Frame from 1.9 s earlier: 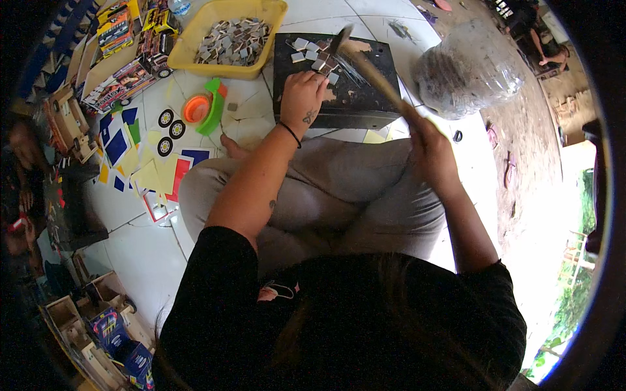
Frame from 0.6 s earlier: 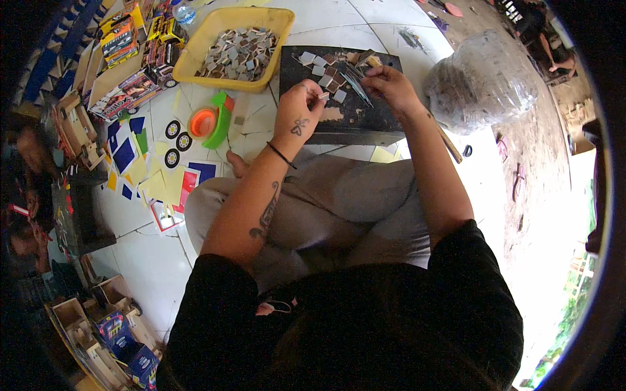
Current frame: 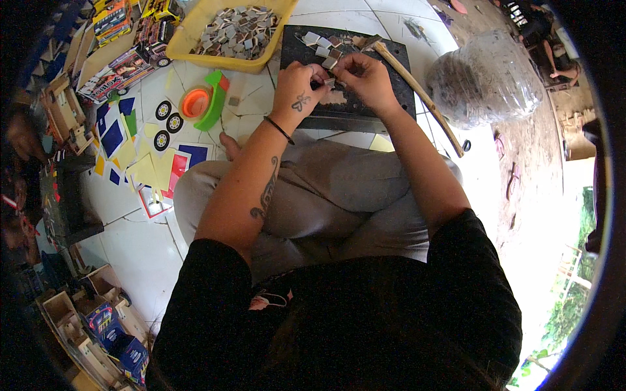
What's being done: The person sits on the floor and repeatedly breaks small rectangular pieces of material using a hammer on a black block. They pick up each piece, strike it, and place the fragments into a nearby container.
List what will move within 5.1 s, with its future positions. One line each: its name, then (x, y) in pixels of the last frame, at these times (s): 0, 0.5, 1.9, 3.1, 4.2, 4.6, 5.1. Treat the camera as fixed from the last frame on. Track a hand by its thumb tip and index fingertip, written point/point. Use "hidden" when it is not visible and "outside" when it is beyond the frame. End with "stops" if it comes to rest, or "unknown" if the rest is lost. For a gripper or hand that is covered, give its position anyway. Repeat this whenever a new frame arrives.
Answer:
wooden-handled hammer: (414, 85) (414, 85) (398, 103) (426, 79) (427, 95) stops
small square mirror tile: (330, 81) (329, 82) (324, 77) (269, 47) hidden hidden hidden
small square mirror tile: (311, 39) (311, 39) (311, 39) (311, 39) (328, 88) stops
thin metal wire: (335, 71) (329, 77) (319, 82) hidden hidden hidden hidden
thin metal wire: hidden hidden hidden hidden (368, 67) (341, 72) (336, 77)
left hand: (327, 88)/(322, 80) (329, 88)/(322, 79) (332, 80)/(328, 79) (272, 51)/(267, 40) (326, 92)/(325, 85) (331, 93)/(328, 86) (331, 92)/(325, 85)
right hand: (336, 71)/(338, 69) (335, 75)/(337, 72) (425, 177)/(427, 142) (439, 110)/(436, 90) (368, 66)/(369, 65) (342, 73)/(345, 72) (339, 76)/(344, 76)

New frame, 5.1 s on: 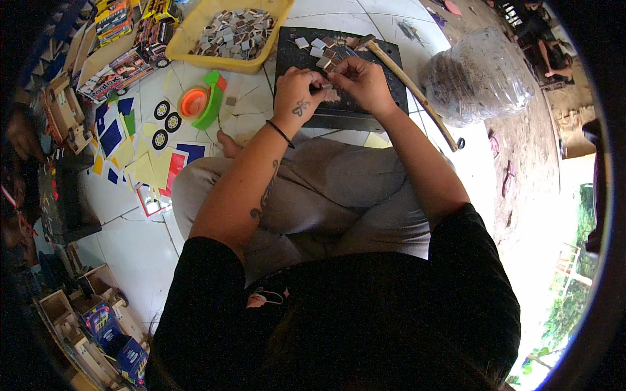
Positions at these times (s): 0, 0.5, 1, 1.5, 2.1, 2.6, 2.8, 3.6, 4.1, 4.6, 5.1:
wooden-handled hammer: (407, 82) (407, 82) (404, 79) (391, 101) (395, 96) (399, 94) (379, 111) (373, 107) (382, 103) (379, 95) (383, 91)
small square mirror tile: (326, 86) (326, 85) (323, 79) (323, 79) (324, 82) (328, 84) (336, 80) (327, 71) (324, 71) stops
thin metal wire: (330, 76) (327, 79) (320, 85) (318, 87) (319, 87) (321, 87) (314, 82) (313, 81) (319, 77) hidden hidden
left hand: (326, 91)/(320, 84) (326, 89)/(321, 81) (330, 83)/(324, 85) (330, 84)/(324, 85) (329, 82)/(325, 83) (329, 85)/(327, 79) (306, 92)/(306, 82) (303, 90)/(301, 84) (326, 76)/(323, 74) stops
right hand: (333, 75)/(337, 75) (330, 77)/(335, 75) (416, 102)/(417, 85) (416, 153)/(414, 128) (416, 150)/(417, 122) (419, 149)/(417, 121) (401, 154)/(397, 122) (392, 146)/(390, 115) (404, 152)/(404, 122) (408, 147)/(407, 111) (410, 146)/(410, 112)

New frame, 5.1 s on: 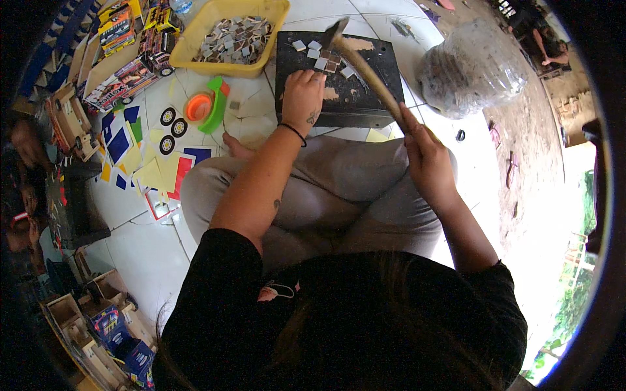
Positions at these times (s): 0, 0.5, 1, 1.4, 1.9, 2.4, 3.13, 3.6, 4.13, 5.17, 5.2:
wooden-handled hammer: (375, 83) (406, 62) (393, 67) (399, 73) (399, 73) (399, 73) (399, 73) (396, 73) (380, 98) (384, 93) (384, 92)
small square mirror tile: (320, 75) (303, 70) hidden hidden hidden hidden hidden hidden hidden hidden hidden
small square mirror tile: (298, 45) (298, 45) (298, 45) (292, 50) (320, 66) (323, 83) (322, 79) (316, 76) (318, 79) stops
thin metal wire: hidden hidden hidden hidden (364, 69) (327, 75) (323, 76) (313, 83) (312, 85) hidden hidden
left hand: (325, 79)/(319, 78) (307, 75)/(303, 66) (287, 41)/(275, 29) (300, 56)/(291, 48) (318, 73)/(318, 66) (324, 88)/(319, 81) stops
right hand: (407, 137)/(404, 103) (419, 83)/(420, 70) (393, 83)/(393, 68) (380, 73)/(383, 72) (362, 70)/(361, 68) (332, 76)/(336, 75) (326, 78)/(329, 75) (412, 101)/(412, 76) (420, 161)/(417, 127) stops

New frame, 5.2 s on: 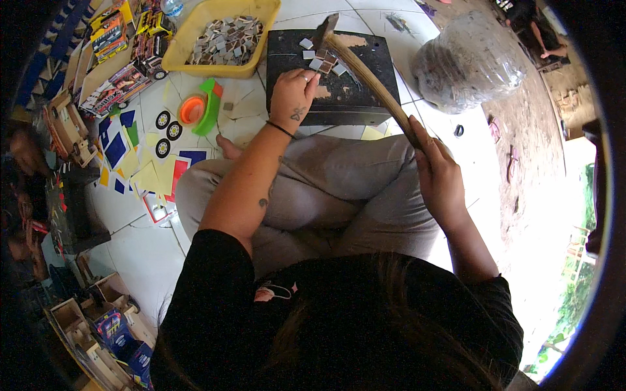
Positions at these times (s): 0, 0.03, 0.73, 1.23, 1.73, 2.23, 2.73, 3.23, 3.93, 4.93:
wooden-handled hammer: (376, 86) (376, 84) (377, 83) (404, 60) (398, 71) (398, 71) (398, 71) (398, 71) (395, 71) (370, 71)
small square mirror tile: (309, 77) (309, 77) (311, 74) (290, 70) hidden hidden hidden hidden hidden hidden
small square mirror tile: (306, 43) (306, 43) (306, 43) (306, 43) (306, 43) (301, 76) (313, 77) stops
thin metal wire: hidden hidden hidden hidden hidden (352, 61) (323, 60) (315, 69) (305, 78) (304, 80)
left hand: (318, 77)/(314, 77) (317, 78)/(313, 78) (317, 74)/(313, 76) (299, 65)/(295, 60) (303, 42)/(288, 36) (303, 79)/(301, 72) (312, 83)/(310, 77) (313, 83)/(308, 76) (316, 73)/(312, 73) (317, 73)/(311, 74)
right hand: (420, 154)/(413, 121) (420, 156)/(412, 123) (419, 148)/(412, 114) (429, 91)/(434, 82) (369, 78)/(372, 67) (352, 64)/(357, 65) (324, 61)/(325, 58) (316, 66)/(320, 63) (412, 107)/(411, 79) (405, 146)/(402, 110)

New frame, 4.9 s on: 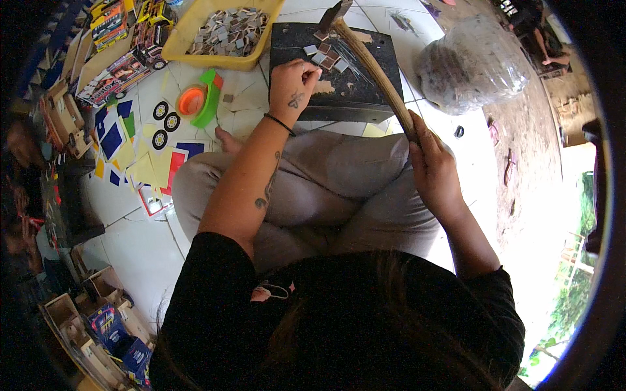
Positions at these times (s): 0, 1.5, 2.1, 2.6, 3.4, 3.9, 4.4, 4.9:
wooden-handled hammer: (377, 71) (399, 68) (405, 76) (405, 76) (405, 76) (401, 71) (388, 84) (386, 78)
small square mirror tile: (310, 50) (310, 50) (312, 68) (321, 78) (321, 78) (316, 70) stops
thin metal wire: hidden hidden (360, 68) (330, 67) (321, 72) (313, 78) stops
left hand: (320, 72)/(315, 72) (283, 34)/(274, 20) (313, 74)/(311, 68) (320, 83)/(316, 77) (319, 83)/(315, 74) (326, 76)/(322, 76) stops
right hand: (408, 149)/(407, 113) (408, 86)/(412, 68) (358, 67)/(361, 67) (333, 68)/(330, 63) (326, 73)/(328, 68) (410, 100)/(408, 71) (417, 146)/(417, 119) (409, 153)/(410, 125)

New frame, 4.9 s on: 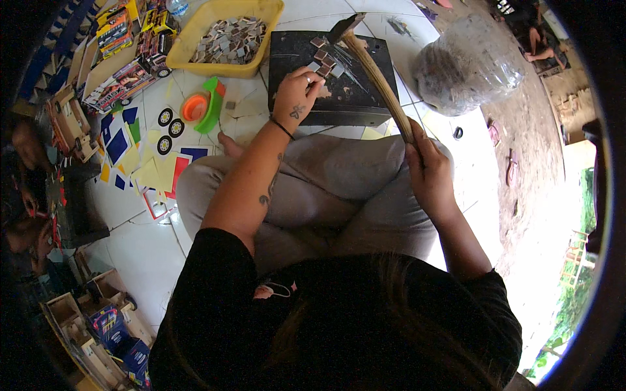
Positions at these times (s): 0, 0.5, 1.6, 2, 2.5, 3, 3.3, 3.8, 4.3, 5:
wooden-handled hammer: (379, 80) (375, 92) (366, 103) (400, 71) (394, 79) stops
small square mirror tile: (314, 66) (314, 66) (314, 66) (314, 66) (314, 66) (307, 68) (312, 79) (318, 83) (319, 83) (312, 80)
thin metal wire: hidden hidden hidden hidden hidden (354, 77) (345, 67) (323, 74) (320, 79) (310, 86)
left hand: (320, 82)/(318, 81) (322, 79)/(320, 78) (322, 80)/(316, 80) (314, 85)/(311, 74) (244, 40)/(233, 36) (311, 73)/(308, 65) (315, 84)/(313, 74) (318, 88)/(312, 83) (318, 88)/(312, 82) (323, 81)/(319, 81)
right hand: (404, 152)/(405, 126) (404, 148)/(403, 117) (397, 149)/(391, 115) (412, 94)/(417, 85) (391, 87)/(396, 69) (358, 74)/(360, 77) (346, 66)/(344, 60) (325, 73)/(328, 70) (322, 78)/(325, 73) (413, 109)/(411, 81)

